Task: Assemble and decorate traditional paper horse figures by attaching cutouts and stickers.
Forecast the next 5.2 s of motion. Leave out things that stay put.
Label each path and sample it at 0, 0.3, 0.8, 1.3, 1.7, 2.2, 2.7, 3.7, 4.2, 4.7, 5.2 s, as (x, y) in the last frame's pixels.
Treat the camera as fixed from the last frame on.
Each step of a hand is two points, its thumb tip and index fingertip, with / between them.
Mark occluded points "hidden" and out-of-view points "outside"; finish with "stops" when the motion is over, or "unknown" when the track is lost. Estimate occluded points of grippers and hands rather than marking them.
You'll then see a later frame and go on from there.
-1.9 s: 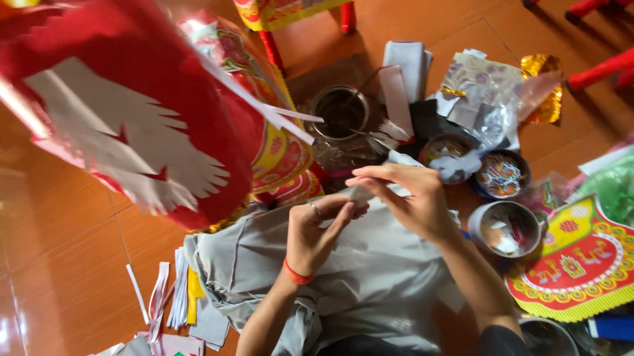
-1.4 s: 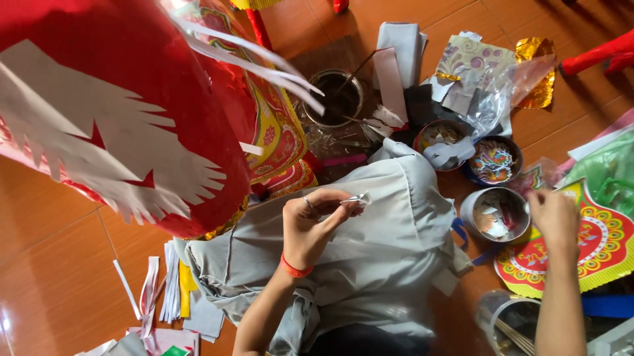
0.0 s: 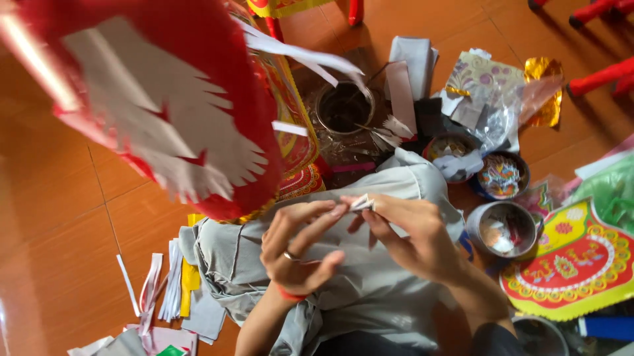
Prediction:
teardrop paper eye cutout: (357, 203) (340, 231) (229, 303) (145, 215) (125, 204) (131, 182) (150, 178) (142, 179) (121, 186) (119, 180) (120, 178)
teardrop paper eye cutout: (366, 205) (355, 230) (348, 275) (315, 170) (302, 108) (284, 105) (279, 113) (295, 107) (279, 112) (259, 115) (267, 111)
left hand: (346, 244)/(334, 211) (329, 243)/(333, 232) (225, 311)/(215, 305) (135, 228)/(72, 199) (111, 218)/(105, 216) (122, 198)/(91, 180) (140, 191)/(115, 184) (157, 253)/(141, 206) (139, 273)/(143, 198) (125, 268)/(136, 193) (117, 266)/(140, 190)
right hand: (365, 215)/(353, 206) (353, 221)/(344, 213) (326, 276)/(329, 267) (317, 179)/(324, 163) (300, 119)/(313, 111) (278, 114)/(290, 105) (267, 129)/(280, 105) (309, 120)/(309, 122) (299, 135)/(279, 130) (304, 170)/(265, 138) (316, 162)/(279, 130)

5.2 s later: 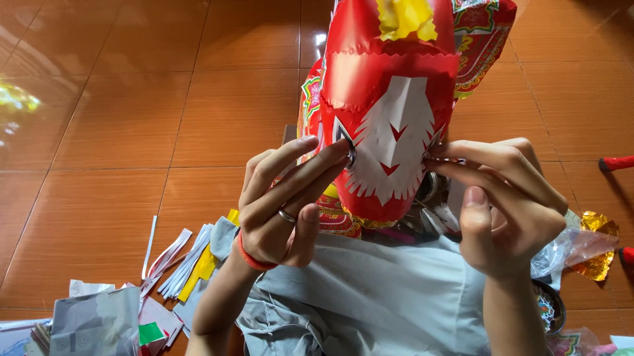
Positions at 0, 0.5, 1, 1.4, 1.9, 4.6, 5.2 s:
teardrop paper eye cutout: (343, 143) (343, 150) hidden hidden hidden hidden (271, 155)
teardrop paper eye cutout: (434, 144) (432, 150) (411, 150) stops
cream pleated paper flower: (0, 0) hidden hidden hidden hidden (483, 351) outside
orange pleated paper flower: hidden hidden hidden hidden hidden (473, 354) outside
left hand: (313, 198)/(338, 157) (298, 196)/(337, 160) (332, 251)/(341, 238) (343, 222)/(340, 218) (321, 236)/(320, 235) (194, 238)/(194, 238) (246, 262)/(246, 267)
right hand: (473, 189)/(447, 159) (469, 194)/(442, 164) (455, 222)/(448, 223) (410, 255)/(409, 259) (417, 257)/(416, 261) (474, 341)/(478, 345) outside

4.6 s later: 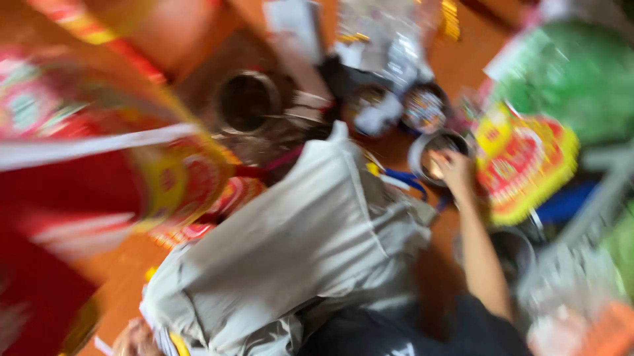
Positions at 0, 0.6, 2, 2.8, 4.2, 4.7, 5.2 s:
cream pleated paper flower: (436, 166) (469, 153) (258, 253) (256, 221) (243, 230) stops
orange pleated paper flower: (439, 163) (475, 154) (342, 232) (450, 163) hidden hidden hidden
left hand: (151, 336)/(154, 333) (173, 348)/(180, 348) (258, 267)/(259, 263) (252, 227)/(251, 239) (239, 234)/(239, 233) stops
right hand: (432, 154)/(438, 153) (487, 145)/(495, 145) (350, 213)/(355, 211) (459, 164)/(463, 164) (372, 124)/(378, 98) (426, 132)/(431, 129) (436, 187)/(454, 153)

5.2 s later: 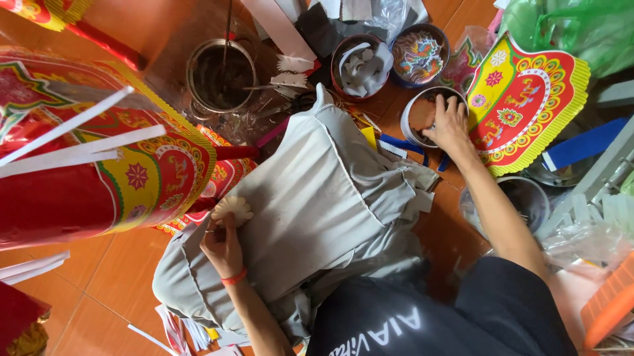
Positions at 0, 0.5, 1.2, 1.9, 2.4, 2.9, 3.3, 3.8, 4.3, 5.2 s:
cream pleated paper flower: (232, 212) (231, 211) (235, 210) (227, 221) (229, 222) (356, 182) (399, 158) (437, 130) hidden hidden
wooden glue brush: (266, 87) (266, 87) (266, 87) (266, 87) (266, 87) (266, 87) (266, 87) (266, 87) (266, 87) (228, 82)
bunch of printed paper eye cutouts: (436, 107) (457, 101) (434, 100) (434, 100) (434, 100) (434, 100) (434, 100) (434, 100) hidden hidden
yellow fringed paper strip: (368, 136) (368, 136) (368, 136) (378, 118) (383, 128) (363, 121) (363, 121) (363, 121) (363, 121) hidden
left hand: (229, 214)/(229, 211) (227, 214)/(225, 210) (232, 215)/(230, 208) (229, 222)/(233, 221) (230, 225)/(235, 222) (364, 190)/(365, 178) (390, 185)/(387, 156) (356, 187)/(350, 155) (308, 196)/(302, 173) (187, 258)/(192, 245)
right hand: (424, 134)/(438, 95) (456, 106)/(460, 91) (389, 141)/(381, 136) (389, 144)/(377, 127) (382, 136)/(379, 119) (381, 201)/(363, 164) (407, 163)/(399, 150) (443, 122)/(452, 100) (347, 80)/(344, 70) (250, 88)/(249, 84)

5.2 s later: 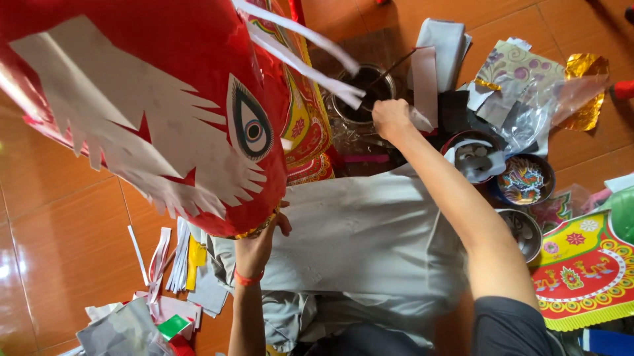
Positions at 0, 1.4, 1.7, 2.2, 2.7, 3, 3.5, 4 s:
red paper horse figure: (173, 104) (222, 93) (266, 87) (274, 84) (316, 74) (315, 70) (312, 69) (308, 70)
wooden glue brush: (369, 107) (377, 126) (381, 129) (418, 119) (447, 179) (404, 213) (317, 213) (325, 215)
left hand: (276, 213)/(285, 206) (263, 183)/(259, 171) (267, 167)/(265, 161) (267, 163)/(264, 162) (272, 166)/(271, 165) stops
right hand: (381, 122)/(382, 119) (390, 147)/(392, 147) (392, 146)/(394, 149) (433, 132)/(420, 142) (460, 270)/(432, 263) (419, 298)/(396, 283) (354, 289)/(333, 281) (361, 291)/(339, 284)

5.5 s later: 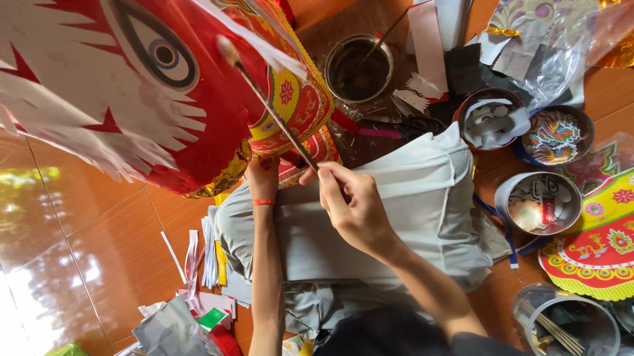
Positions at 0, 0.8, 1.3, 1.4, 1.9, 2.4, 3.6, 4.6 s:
red paper horse figure: (163, 84) (178, 104) (328, 77) (341, 74) (326, 70) (319, 69) (200, 98) (231, 85)
wooden glue brush: (271, 111) (302, 108) (359, 186) (342, 179) (242, 137) (266, 131) (429, 78) (404, 86)
left hand: (278, 154)/(272, 153) (281, 158)/(277, 157) (279, 157)/(280, 158) (286, 156)/(280, 159) (283, 159)/(278, 160) (280, 157)/(277, 158) (279, 161)/(273, 169) (297, 175)/(296, 187)
right hand: (321, 173)/(306, 185) (325, 155)/(311, 163) (365, 228)/(352, 234) (357, 246)/(345, 251) (255, 215)/(246, 226) (264, 202)/(257, 212) (458, 110)/(455, 115) (480, 209)/(483, 197)

